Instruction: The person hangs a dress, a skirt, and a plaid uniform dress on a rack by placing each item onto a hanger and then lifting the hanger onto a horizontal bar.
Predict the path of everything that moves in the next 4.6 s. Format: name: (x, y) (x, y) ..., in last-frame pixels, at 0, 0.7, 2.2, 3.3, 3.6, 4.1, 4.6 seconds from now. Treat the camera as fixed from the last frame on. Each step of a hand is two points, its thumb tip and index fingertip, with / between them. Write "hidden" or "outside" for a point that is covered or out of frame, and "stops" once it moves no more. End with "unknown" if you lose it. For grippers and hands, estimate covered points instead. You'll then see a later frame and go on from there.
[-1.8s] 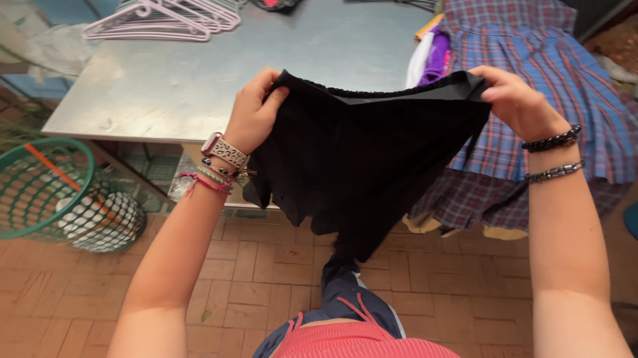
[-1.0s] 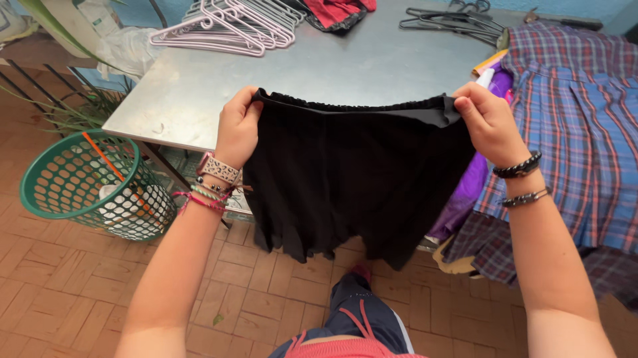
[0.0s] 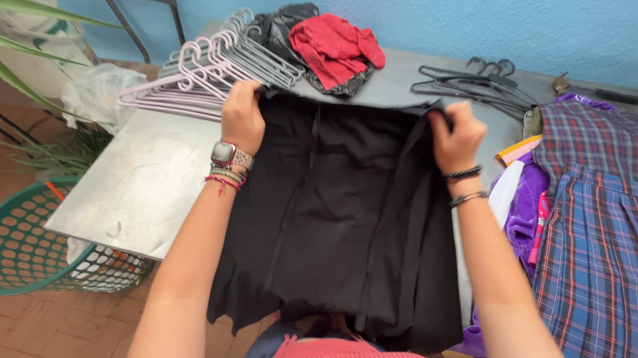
black skirt: (344, 214) (326, 221) (322, 224) (322, 224) (323, 224) (309, 215) (307, 210)
pale pink plastic hanger: (182, 96) (182, 96) (191, 76) (405, 87) (405, 78) (351, 80) (351, 80)
left hand: (254, 93)/(261, 87) (278, 148)/(276, 145) (229, 112)/(224, 114) (282, 117)/(268, 105) (287, 153)/(286, 155) (292, 161)/(292, 158) (290, 154)/(293, 155)
right hand: (430, 110)/(445, 116) (380, 155)/(391, 162) (393, 168)/(392, 165) (421, 95)/(414, 103) (417, 84)/(412, 82) (363, 86)/(358, 83) (363, 84)/(357, 81)

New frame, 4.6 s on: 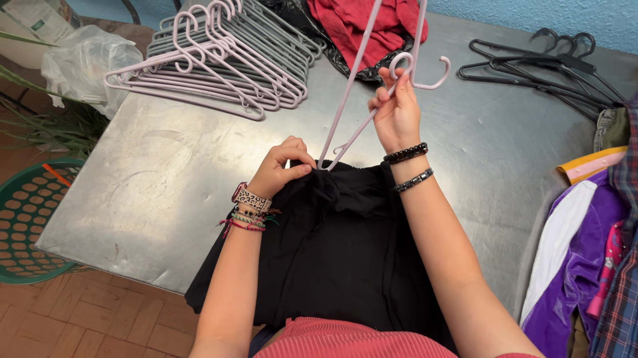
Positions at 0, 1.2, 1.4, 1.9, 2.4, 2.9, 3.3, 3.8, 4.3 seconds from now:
black skirt: (334, 249) (348, 255) (361, 249) (351, 255) (352, 250) (357, 266) (349, 265) (336, 271) (304, 332)
pale pink plastic hanger: (389, 68) (383, 147) (403, 155) (359, 180) (357, 166) (357, 166) (357, 166) (351, 173) (304, 216)
left hand: (312, 168)/(315, 168) (297, 160)/(300, 158) (294, 154)/(297, 153) (322, 152)/(322, 151) (329, 187)/(315, 179) (369, 195)/(368, 192) (318, 188)/(325, 190) (286, 199)/(276, 197) (205, 266)/(195, 264)
right hand: (404, 74)/(397, 71) (396, 142)/(389, 153) (414, 151)/(408, 161) (359, 189)/(356, 196) (401, 200)/(412, 197) (368, 199)/(377, 198) (393, 196)/(397, 206) (349, 160)/(352, 148) (308, 166)/(306, 165)

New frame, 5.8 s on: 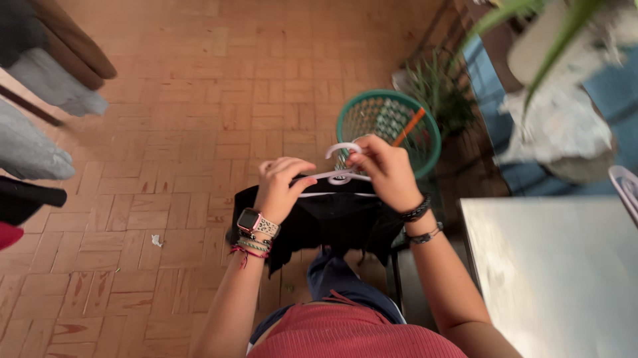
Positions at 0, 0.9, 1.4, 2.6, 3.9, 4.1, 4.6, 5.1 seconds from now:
black skirt: (324, 221) (258, 65) outside outside outside outside outside outside
pale pink plastic hanger: (339, 179) (251, 32) outside outside outside outside outside outside
left hand: (316, 178)/(315, 167) (238, 26)/(236, 26) outside outside outside outside outside outside
right hand: (349, 155)/(350, 150) (278, 33)/(277, 28) outside outside outside outside outside outside

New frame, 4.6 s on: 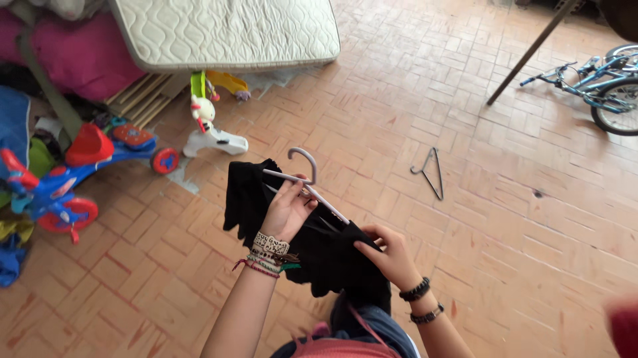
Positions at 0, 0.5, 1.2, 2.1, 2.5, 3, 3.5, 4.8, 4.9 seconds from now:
black skirt: (319, 249) (325, 114) (333, 12) outside outside outside outside outside outside
pale pink plastic hanger: (306, 189) (324, 68) outside outside outside outside outside outside outside
left hand: (301, 181)/(304, 177) (318, 63)/(319, 58) outside outside outside outside outside outside outside
right hand: (355, 244)/(358, 232) (361, 113)/(361, 120) (348, 3)/(349, 6) outside outside outside outside outside outside

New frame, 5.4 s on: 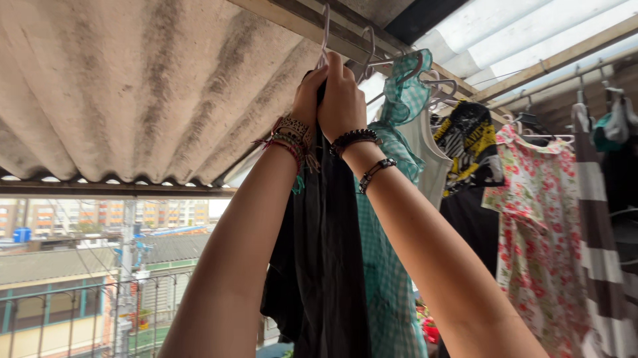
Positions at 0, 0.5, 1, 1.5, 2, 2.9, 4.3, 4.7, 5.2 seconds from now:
black skirt: (319, 254) (367, 306) (362, 298) outside hidden hidden hidden hidden hidden
left hand: (330, 66)/(334, 72) (355, 177)/(345, 149) outside outside unknown
right hand: (323, 81)/(325, 56) (360, 180)/(356, 134) outside unknown

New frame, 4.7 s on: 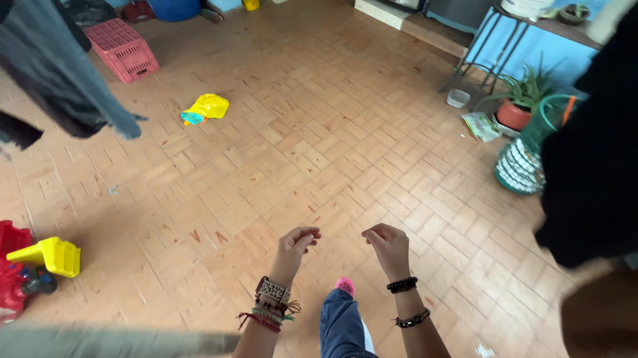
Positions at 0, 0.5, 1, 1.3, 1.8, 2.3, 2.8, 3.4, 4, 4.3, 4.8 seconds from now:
left hand: (312, 236)/(318, 229) (335, 120)/(340, 117) (390, 77)/(396, 76) (430, 42)/(438, 44) (505, 53)/(511, 58) (626, 60)/(632, 66) outside outside outside outside outside
right hand: (363, 234)/(364, 238) (390, 114)/(388, 108) (426, 100)/(425, 103) (460, 72)/(457, 73) (527, 79)/(524, 82) outside outside outside outside outside outside

